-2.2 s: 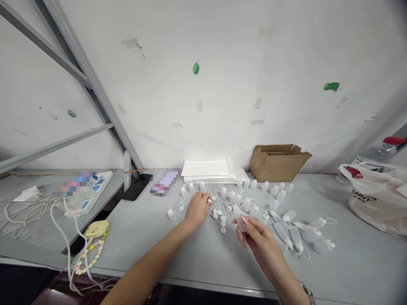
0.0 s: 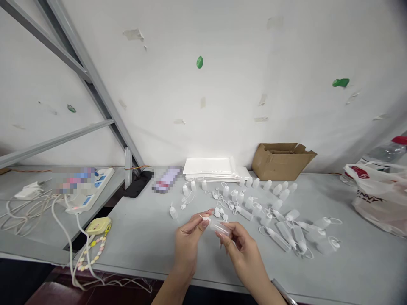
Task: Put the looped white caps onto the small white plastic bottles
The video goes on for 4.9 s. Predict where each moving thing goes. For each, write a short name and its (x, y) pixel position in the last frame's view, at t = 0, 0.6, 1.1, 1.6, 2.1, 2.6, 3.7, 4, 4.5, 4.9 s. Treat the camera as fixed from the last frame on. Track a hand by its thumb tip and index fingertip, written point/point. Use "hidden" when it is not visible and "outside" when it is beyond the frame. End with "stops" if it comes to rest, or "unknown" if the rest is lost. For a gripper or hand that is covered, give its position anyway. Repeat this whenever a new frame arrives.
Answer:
small white plastic bottle: (219, 227) (216, 224) (218, 226) (217, 226) (215, 231) (215, 231) (217, 236) (218, 238) (221, 241) (220, 233)
white looped cap: (208, 220) (206, 217) (208, 218) (209, 219) (209, 221) (209, 221) (208, 231) (209, 234) (210, 237) (211, 229)
left hand: (208, 219)/(211, 216) (203, 214)/(206, 211) (206, 215)/(208, 211) (207, 215)/(212, 214) (206, 217)/(212, 218) (208, 219)/(213, 218) (201, 220)/(203, 201) (201, 223)/(203, 201) (206, 223)/(208, 205) (194, 209)/(205, 203)
right hand: (219, 231)/(218, 234) (216, 226)/(215, 231) (222, 217)/(218, 242) (222, 217)/(215, 242) (219, 224)/(213, 243) (220, 226)/(215, 245) (219, 235)/(223, 248) (220, 237)/(223, 250) (221, 242)/(227, 254) (222, 233)/(224, 244)

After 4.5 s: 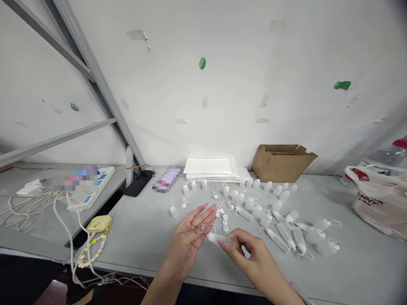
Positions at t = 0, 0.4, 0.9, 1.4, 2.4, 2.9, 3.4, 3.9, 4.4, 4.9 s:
small white plastic bottle: (221, 241) (221, 233) (220, 231) (220, 223) (195, 214) stops
white looped cap: (211, 236) (212, 229) (210, 225) (215, 215) (194, 210) stops
small white plastic bottle: (257, 185) (257, 185) (257, 185) (257, 185) (257, 185) (255, 184) (244, 227) (240, 231) (234, 222) (234, 222)
white looped cap: hidden hidden hidden hidden hidden hidden hidden (218, 195) (216, 201) (223, 202)
left hand: (206, 223)/(208, 205) (195, 208)/(205, 202) (206, 213)/(213, 218) (218, 223)/(215, 214) (194, 218)/(183, 204) (213, 220)/(219, 214) (221, 201)/(223, 201) (221, 197)/(223, 199) (217, 200)/(217, 198) (223, 201)/(223, 202)
right hand: (221, 241)/(227, 253) (222, 232)/(224, 243) (221, 233)/(219, 240) (224, 224)/(217, 234) (258, 197)/(256, 195) (250, 182)/(251, 176) (245, 228)/(236, 222) (237, 235)/(236, 236) (229, 227)/(228, 229) (228, 226)/(228, 234)

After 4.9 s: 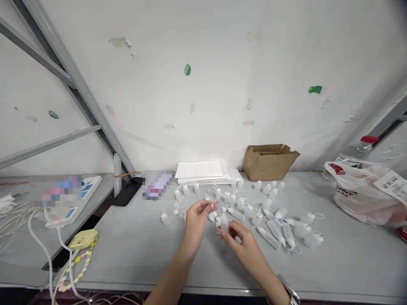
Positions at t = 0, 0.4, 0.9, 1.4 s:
white looped cap: (214, 204) (217, 214) (217, 216) (217, 219)
left hand: (214, 203)/(215, 205) (217, 209)/(217, 210) (216, 212)/(216, 211) (216, 215)/(215, 206)

